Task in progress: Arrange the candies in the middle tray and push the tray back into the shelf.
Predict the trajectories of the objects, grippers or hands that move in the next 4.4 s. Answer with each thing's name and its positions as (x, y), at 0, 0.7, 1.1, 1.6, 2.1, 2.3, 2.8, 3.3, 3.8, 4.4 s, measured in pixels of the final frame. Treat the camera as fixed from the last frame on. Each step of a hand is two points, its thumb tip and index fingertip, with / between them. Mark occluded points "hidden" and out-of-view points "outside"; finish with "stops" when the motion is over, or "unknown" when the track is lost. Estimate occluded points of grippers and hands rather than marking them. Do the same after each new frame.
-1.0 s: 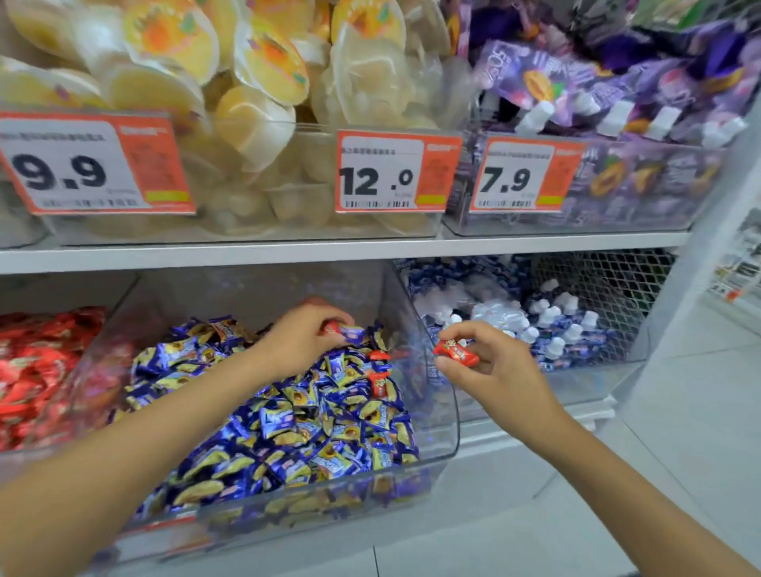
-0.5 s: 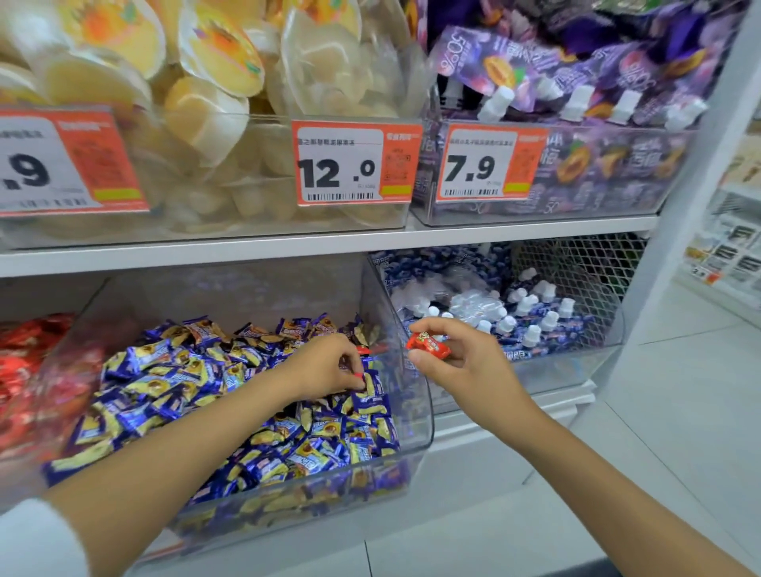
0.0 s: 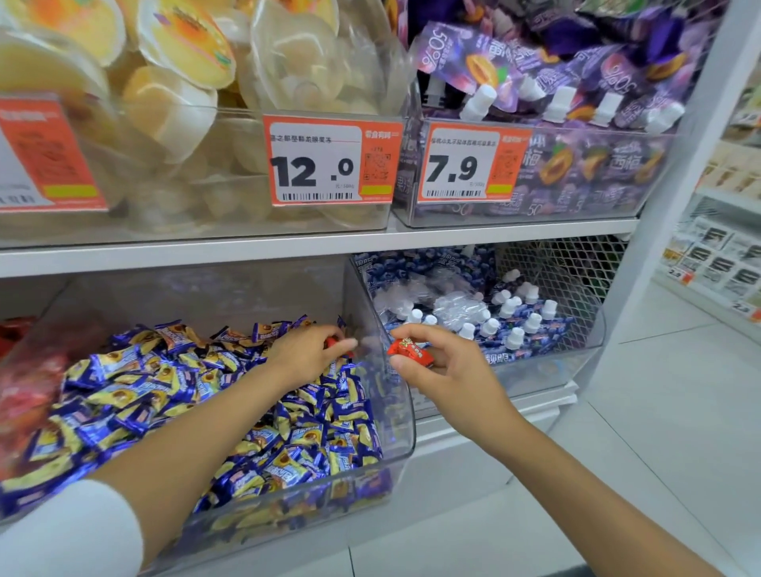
red wrapped candy: (410, 352) (412, 346) (165, 415) hidden hidden hidden hidden hidden hidden hidden
small bunch of red wrapped candies: (334, 343) (314, 342) outside hidden hidden hidden hidden hidden hidden hidden
left hand: (348, 334)/(346, 343) (335, 346)/(321, 345) outside outside outside/(13, 338) outside/(10, 337) outside/(23, 325) outside/(2, 334) outside/(22, 326) outside/(20, 330)
right hand: (389, 357)/(388, 333) (393, 353)/(384, 326) (141, 436)/(128, 411) (34, 340)/(20, 309) (40, 486)/(51, 412) (71, 461)/(93, 383) (232, 384)/(250, 321) (142, 413)/(146, 369) (239, 388)/(248, 337) (139, 454)/(139, 383)

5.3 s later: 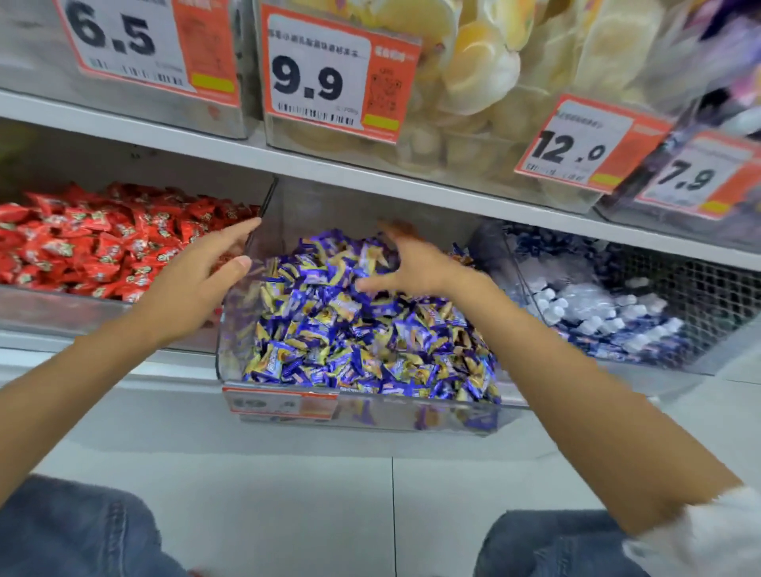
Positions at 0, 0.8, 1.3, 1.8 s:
clear tray of blue and yellow candies: (369, 333) (369, 333) (376, 318) (370, 281)
left hand: (243, 260)/(268, 220) (278, 280)/(287, 239) (321, 405)/(291, 395) (327, 338)/(309, 321)
right hand: (356, 286)/(375, 217) (430, 320)/(429, 271) (459, 409)/(474, 413) (443, 355)/(453, 358)

